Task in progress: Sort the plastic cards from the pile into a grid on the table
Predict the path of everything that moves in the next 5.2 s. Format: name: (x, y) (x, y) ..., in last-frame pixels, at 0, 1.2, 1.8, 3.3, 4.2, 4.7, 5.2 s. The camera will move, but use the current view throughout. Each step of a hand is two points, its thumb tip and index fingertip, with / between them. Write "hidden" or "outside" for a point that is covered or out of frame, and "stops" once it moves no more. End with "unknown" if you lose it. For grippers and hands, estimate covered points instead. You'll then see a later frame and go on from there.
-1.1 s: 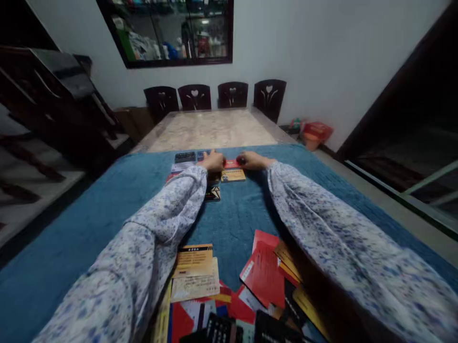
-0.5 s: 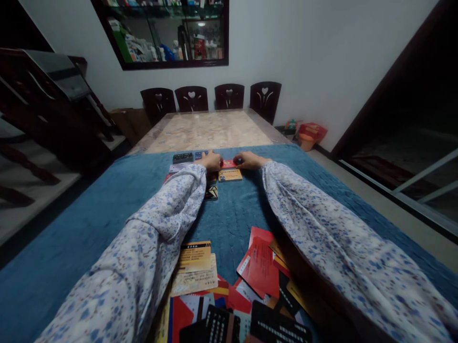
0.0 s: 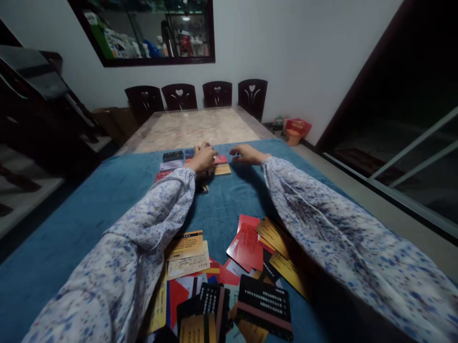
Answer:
left hand: (214, 161)/(218, 159) (251, 209)/(261, 205) (261, 232)/(273, 226) (256, 246)/(253, 242) (262, 240)/(256, 241) (257, 243)/(252, 249) (243, 226)/(249, 232)
right hand: (234, 159)/(228, 156) (279, 196)/(276, 200) (281, 225)/(279, 222) (279, 247)/(273, 237) (282, 242)/(275, 241) (282, 248)/(278, 247) (287, 233)/(277, 230)

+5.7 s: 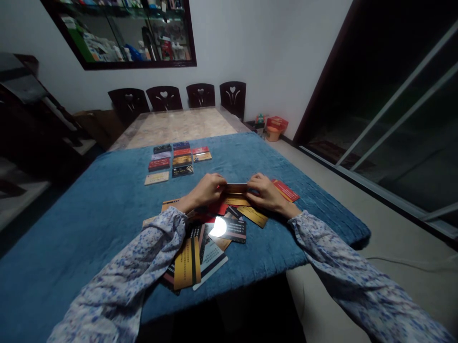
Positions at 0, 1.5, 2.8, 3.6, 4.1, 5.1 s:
gold card with thin stripe: (236, 189) (224, 181) (219, 177) (203, 170) (186, 164) (183, 162)
left hand: (221, 189)/(225, 192) (218, 182)/(221, 182) (208, 182)/(213, 174) (195, 179)/(198, 168) (178, 172)/(181, 166) (177, 169)/(177, 167)
right hand: (246, 192)/(245, 194) (224, 180)/(223, 180) (231, 182)/(225, 171) (216, 175)/(211, 165) (196, 169)/(194, 162) (193, 165)/(192, 162)

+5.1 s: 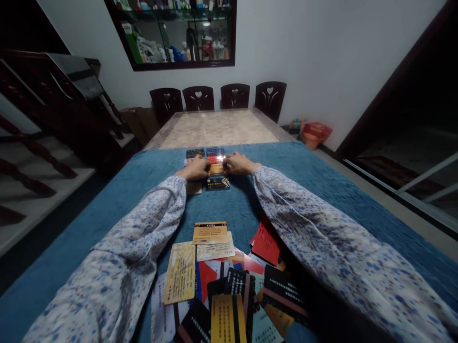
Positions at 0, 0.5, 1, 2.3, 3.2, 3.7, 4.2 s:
orange-gold card with black header: (210, 232) (210, 232) (210, 232) (210, 232) (210, 232) (209, 240) (210, 242)
left hand: (208, 176)/(209, 173) (207, 176)/(209, 173) (207, 177)/(210, 173) (208, 182)/(215, 174) (200, 217)/(208, 209) (201, 236)/(205, 228) (202, 238)/(203, 233)
right hand: (226, 173)/(225, 169) (226, 176)/(224, 171) (223, 177)/(222, 171) (225, 173)/(222, 170) (226, 212)/(224, 209) (220, 241)/(219, 227) (221, 242)/(220, 231)

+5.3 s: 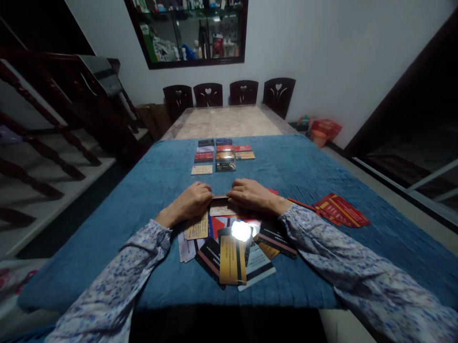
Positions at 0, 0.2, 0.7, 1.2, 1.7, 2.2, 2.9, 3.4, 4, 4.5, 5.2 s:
orange-gold card with black header: (220, 199) (221, 198) (222, 199) (222, 196) (221, 194) (224, 191) (227, 185) (225, 186) (226, 186) (226, 185) (227, 177)
left hand: (212, 197)/(211, 203) (213, 197)/(209, 204) (216, 207)/(212, 205) (211, 198)/(217, 197) (211, 196)/(220, 193) (210, 194)/(216, 194) (220, 186)/(223, 183) (214, 185)/(216, 186) (211, 188)/(218, 182) (213, 189)/(218, 181) (215, 186)/(222, 175)
right hand: (228, 199)/(231, 201) (229, 196)/(233, 200) (229, 196)/(234, 200) (230, 194)/(230, 198) (234, 193)/(228, 191) (234, 190)/(233, 191) (232, 181)/(225, 179) (230, 186)/(227, 183) (235, 185)/(228, 181) (236, 187)/(226, 179) (238, 185)/(230, 170)

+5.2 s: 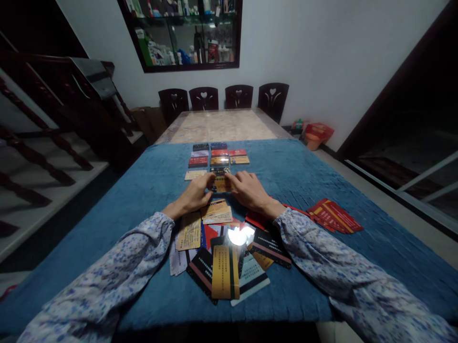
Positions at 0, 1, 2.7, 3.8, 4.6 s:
orange-gold card with black header: (221, 183) (240, 162) stops
left hand: (209, 192)/(216, 181) (228, 172)/(232, 165) (232, 167)/(232, 164) (231, 166)/(236, 162) (246, 190)/(248, 184)
right hand: (233, 190)/(225, 175) (249, 172)/(246, 165) (247, 165)/(244, 162) (251, 164)/(249, 158) (258, 177)/(252, 173)

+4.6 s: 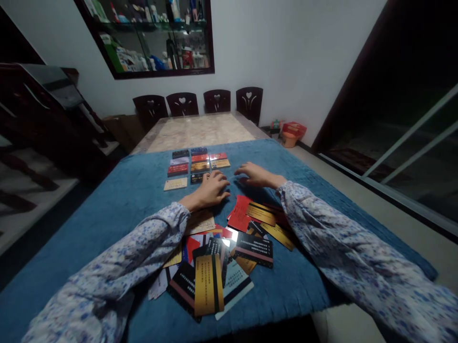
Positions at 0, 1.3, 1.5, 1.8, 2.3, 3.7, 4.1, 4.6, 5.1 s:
red card with small print: (239, 215) (238, 214) (237, 211) (233, 206) (233, 201) (231, 199) (229, 199) (230, 198) (230, 194)
left hand: (228, 194)/(230, 188) (235, 216)/(228, 209) (234, 213)/(229, 209) (233, 215)/(228, 209) (225, 207)/(224, 206) (219, 203)/(223, 207) (217, 200)/(224, 203) (215, 199)/(226, 194) (215, 199)/(226, 189)
right hand: (240, 180)/(233, 176) (243, 221)/(234, 206) (241, 217)/(234, 204) (237, 208)/(233, 200) (234, 204)/(233, 197) (238, 198)/(235, 200) (240, 196)/(232, 189) stops

